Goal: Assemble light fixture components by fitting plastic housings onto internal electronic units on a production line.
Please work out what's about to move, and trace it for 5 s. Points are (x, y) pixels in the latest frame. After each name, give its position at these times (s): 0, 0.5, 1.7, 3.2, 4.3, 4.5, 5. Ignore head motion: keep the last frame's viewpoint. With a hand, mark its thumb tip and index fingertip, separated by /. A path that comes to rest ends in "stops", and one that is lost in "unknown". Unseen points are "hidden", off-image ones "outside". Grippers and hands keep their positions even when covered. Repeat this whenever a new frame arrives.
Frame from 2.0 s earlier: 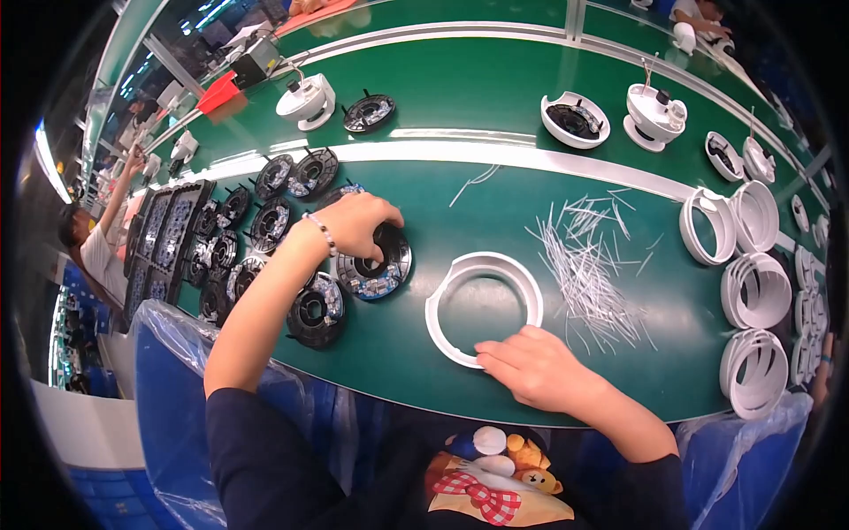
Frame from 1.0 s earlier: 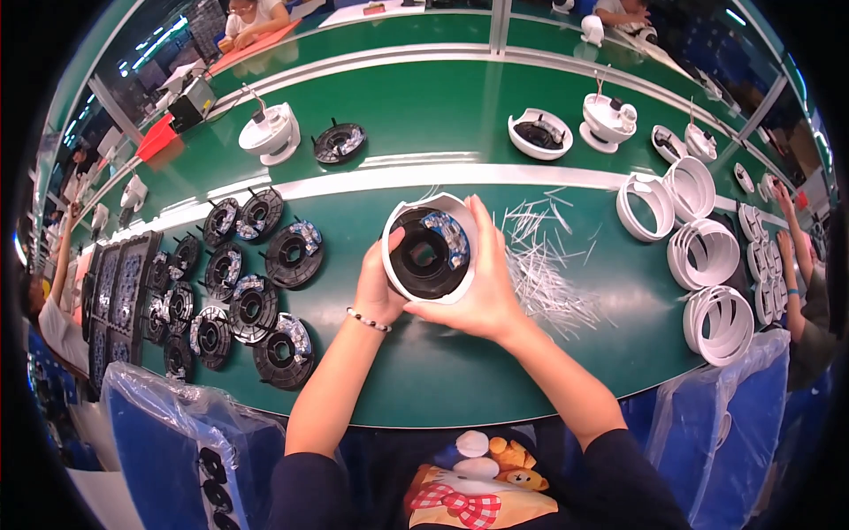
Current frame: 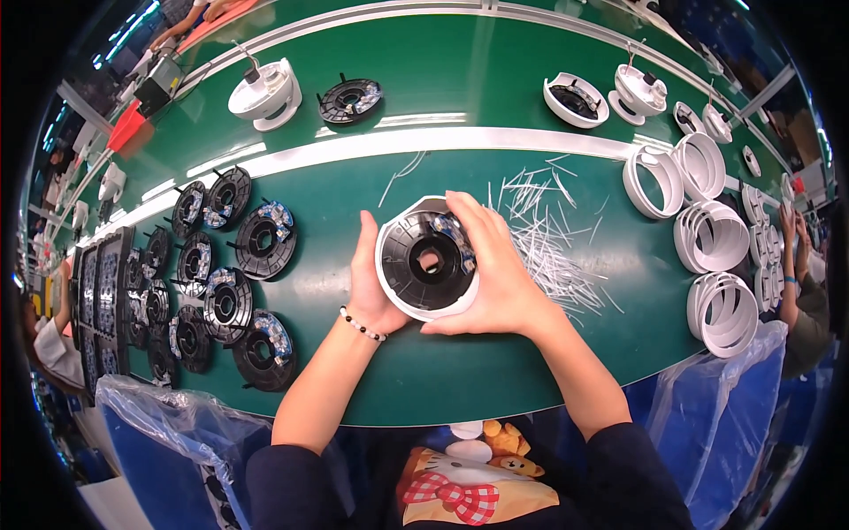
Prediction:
black disc with circuit board: (428, 260) (427, 259) (535, 251) (614, 97) stops
white plastic ring housing: (428, 258) (427, 259) (538, 228) (616, 97) stops
black disc with circuit board: (350, 101) (350, 101) (350, 101) (483, 96) (364, 228) (416, 242) (409, 268)
white plastic ring housing: (653, 182) (653, 182) (653, 182) (671, 178) (461, 266) (422, 239) (417, 266)
left hand: (362, 210)/(438, 211) (383, 226)/(433, 212) (468, 180)/(509, 190) (482, 85)/(471, 57) (344, 224)/(346, 201) (365, 231)/(397, 209) (372, 233)/(417, 221)
right hand: (436, 321)/(458, 194) (425, 320)/(470, 195) (560, 257)/(581, 210) (658, 194)/(659, 191) (462, 323)/(488, 208) (411, 291)/(474, 185) (414, 331)/(445, 214)

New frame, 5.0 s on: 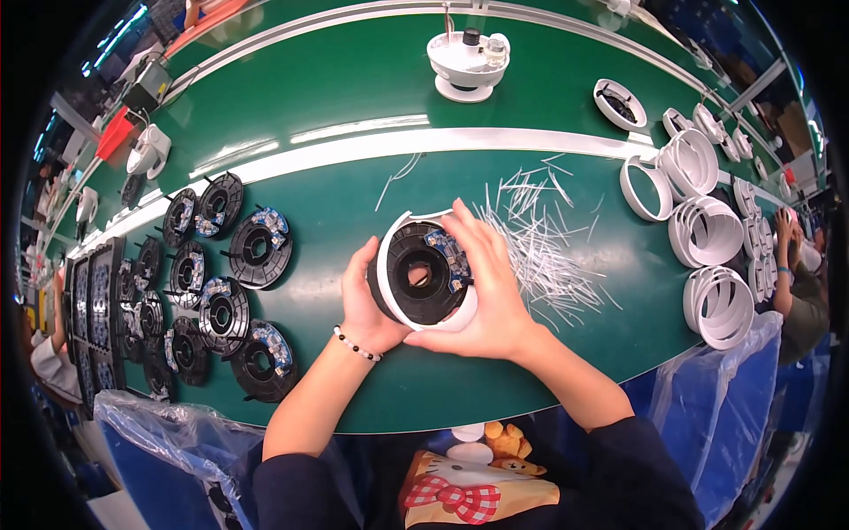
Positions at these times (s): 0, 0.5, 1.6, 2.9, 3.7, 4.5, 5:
black disc with circuit board: (419, 273) (424, 294) (467, 88) stops
white plastic ring housing: (428, 272) (423, 293) (468, 89) stops
black disc with circuit board: (260, 248) (260, 248) (260, 248) (382, 248) (397, 274) (394, 276) (396, 283)
white plastic ring housing: (646, 189) (646, 189) (653, 180) (415, 240) (407, 274) (406, 276) (399, 283)
left hand: (375, 238)/(421, 225) (351, 243)/(439, 243) (388, 91)/(359, 74) (372, 216)/(373, 204) (360, 236)/(399, 215) (356, 234)/(404, 226) (336, 229)/(417, 223)
right hand: (420, 336)/(450, 218) (445, 358)/(435, 233) (648, 195)/(651, 190) (404, 294)/(468, 173) (407, 334)/(438, 212) (416, 337)/(417, 227) (415, 349)/(414, 226)

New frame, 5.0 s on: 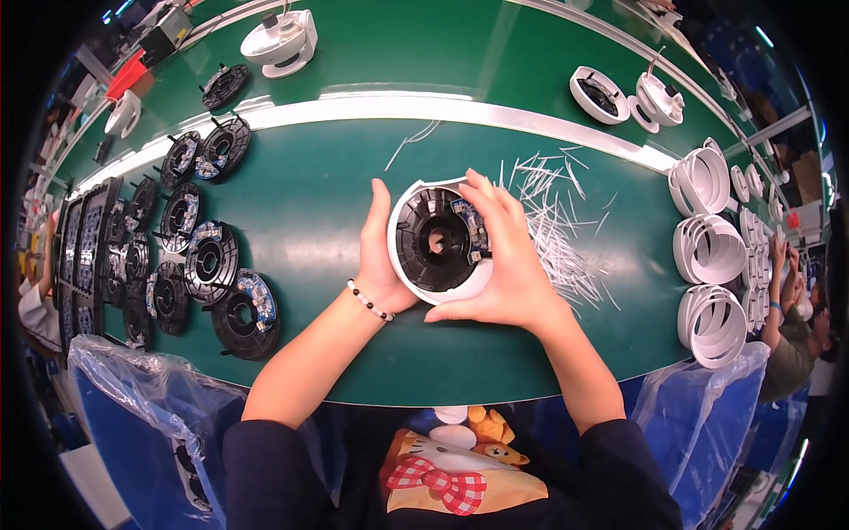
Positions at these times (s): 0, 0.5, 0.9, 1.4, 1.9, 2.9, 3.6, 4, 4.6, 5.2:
black disc with circuit board: (436, 241) (449, 249) (444, 246) (456, 232) (457, 232) (451, 246) (502, 183) (605, 92) (677, 117) (677, 117)
white plastic ring housing: (440, 242) (452, 248) (450, 246) (463, 231) (466, 231) (454, 247) (515, 189) (605, 92) (677, 117) (677, 117)
black disc with circuit board: (225, 86) (225, 86) (225, 86) (225, 86) (225, 86) (225, 86) (225, 86) (225, 86) (225, 86) (394, 73)
left hand: (374, 178)/(458, 188) (406, 193)/(458, 197) (395, 204)/(444, 194) (394, 178)/(448, 184) (400, 200)/(448, 200) (397, 193)/(443, 204) (426, 149)/(486, 163) (578, 73)/(572, 74) (597, 83)/(592, 32) (396, 53)/(384, 37)
right hand: (436, 317)/(463, 187) (445, 317)/(477, 182) (432, 300)/(474, 184) (456, 283)/(471, 261) (457, 275)/(452, 256) (486, 275)/(498, 248) (571, 288)/(601, 244) outside/(671, 519) (706, 466)/(709, 457) (677, 324)/(692, 318)

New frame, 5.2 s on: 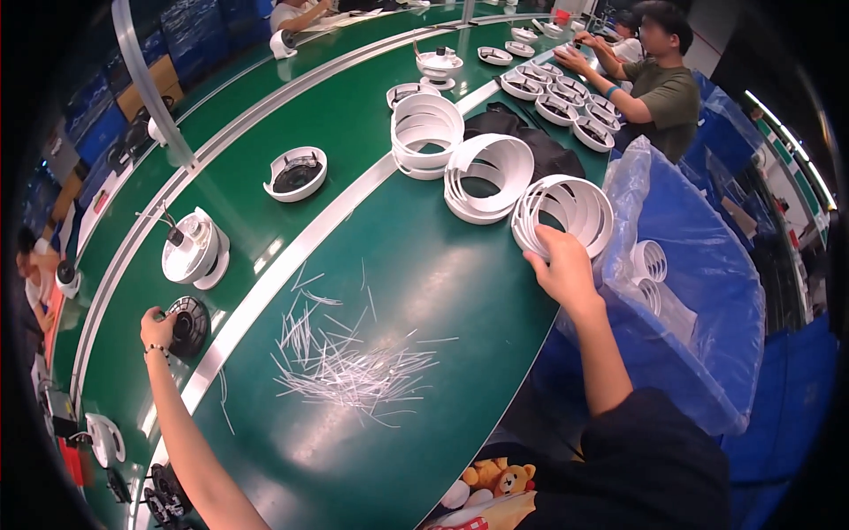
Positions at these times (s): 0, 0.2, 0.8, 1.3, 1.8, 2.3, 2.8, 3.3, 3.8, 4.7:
black disc with circuit board: (186, 326) (167, 317) (232, 394) (220, 427) (217, 440) (259, 433) (270, 440) (284, 466) stops
white plastic ring housing: (565, 219) (564, 217) (554, 231) (329, 482) (317, 477) (259, 440) (267, 437) (275, 471) (279, 474) (283, 476)
left hand: (172, 314)/(156, 309) (151, 313)/(145, 309) (225, 417)/(201, 406) (200, 469)/(191, 444) (206, 481)/(184, 451) (300, 466)/(243, 429) (251, 446)/(255, 420) (230, 460)/(261, 425) (231, 458)/(260, 419) (256, 481)/(270, 434)
right hand: (532, 255)/(538, 233) (529, 238)/(539, 228) (547, 241)/(551, 237) (338, 513)/(354, 502) (366, 490)/(282, 442) (277, 467)/(261, 365) (292, 473)/(265, 368) (320, 504)/(248, 424) (315, 506)/(248, 437) (317, 500)/(261, 434)

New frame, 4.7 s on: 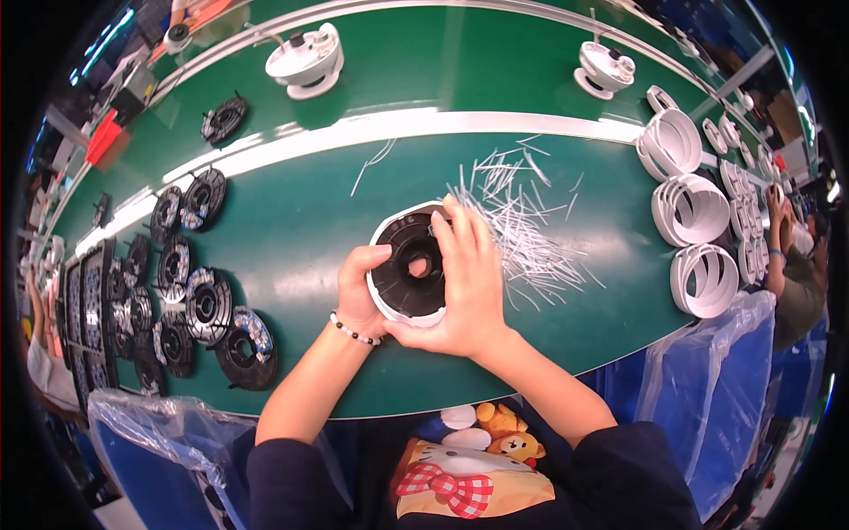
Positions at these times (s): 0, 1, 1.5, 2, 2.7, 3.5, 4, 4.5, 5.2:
black disc with circuit board: (417, 265) (578, 72) stops
white plastic ring housing: (417, 265) (579, 72) stops
black disc with circuit board: (225, 119) (225, 119) (225, 119) (225, 119) (318, 107) (336, 173) (305, 191) (369, 221) (385, 242)
white plastic ring housing: (707, 280) (707, 280) (707, 280) (707, 280) (704, 288) (442, 289) (407, 289) (400, 224) (397, 236)
left hand: (372, 248)/(429, 223) (479, 70)/(452, 74) outside (416, 376)/(452, 385) (302, 95)/(288, 81) (322, 185)/(317, 158) (307, 206)/(293, 174) (298, 208)/(386, 194) (332, 210)/(396, 206)
right hand: (398, 315)/(442, 213) (720, 521)/outside unknown

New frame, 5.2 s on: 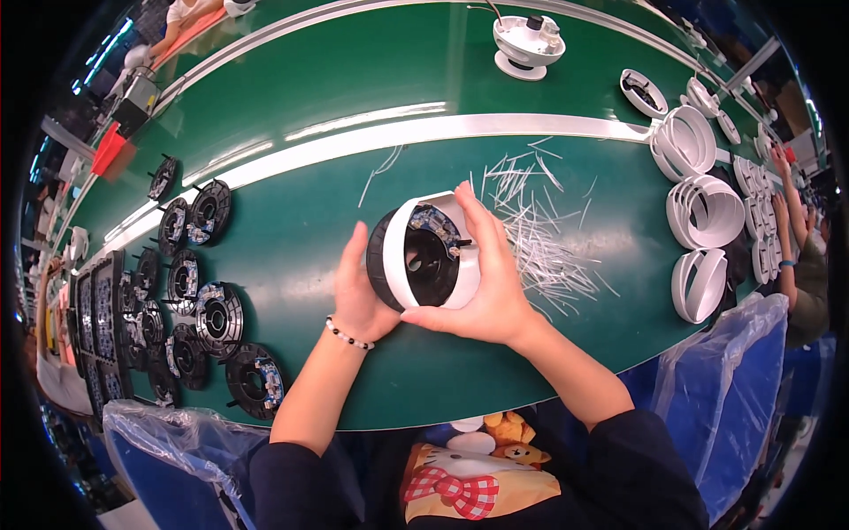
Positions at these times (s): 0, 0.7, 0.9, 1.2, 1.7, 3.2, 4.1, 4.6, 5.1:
black disc with circuit board: (417, 258) (418, 271) (420, 268) (418, 274) (407, 264) (482, 70) stops
white plastic ring housing: (432, 256) (430, 265) (432, 264) (419, 273) (405, 263) (481, 70) stops
black disc with circuit board: (255, 380) (255, 380) (255, 380) (255, 380) (255, 380) (250, 386) (385, 247) (420, 251) (412, 251)
white plastic ring housing: (700, 285) (700, 285) (700, 285) (700, 285) (700, 285) (472, 332) (491, 285) (434, 243) (432, 248)
left hand: (357, 222)/(423, 216) (375, 227)/(426, 221) (378, 224)/(426, 219) (340, 217)/(428, 211) (361, 244)/(409, 217) (254, 363)/(261, 327) (371, 213)/(371, 209) (371, 214)/(423, 198) (367, 205)/(427, 199)
right hand: (414, 313)/(472, 189) (417, 325)/(463, 189) (427, 329)/(451, 187) (423, 344)/(424, 203) (403, 321)/(429, 199) (484, 392)/(487, 386) (470, 344)/(512, 231) (427, 300)/(478, 170) (426, 319)/(478, 178)

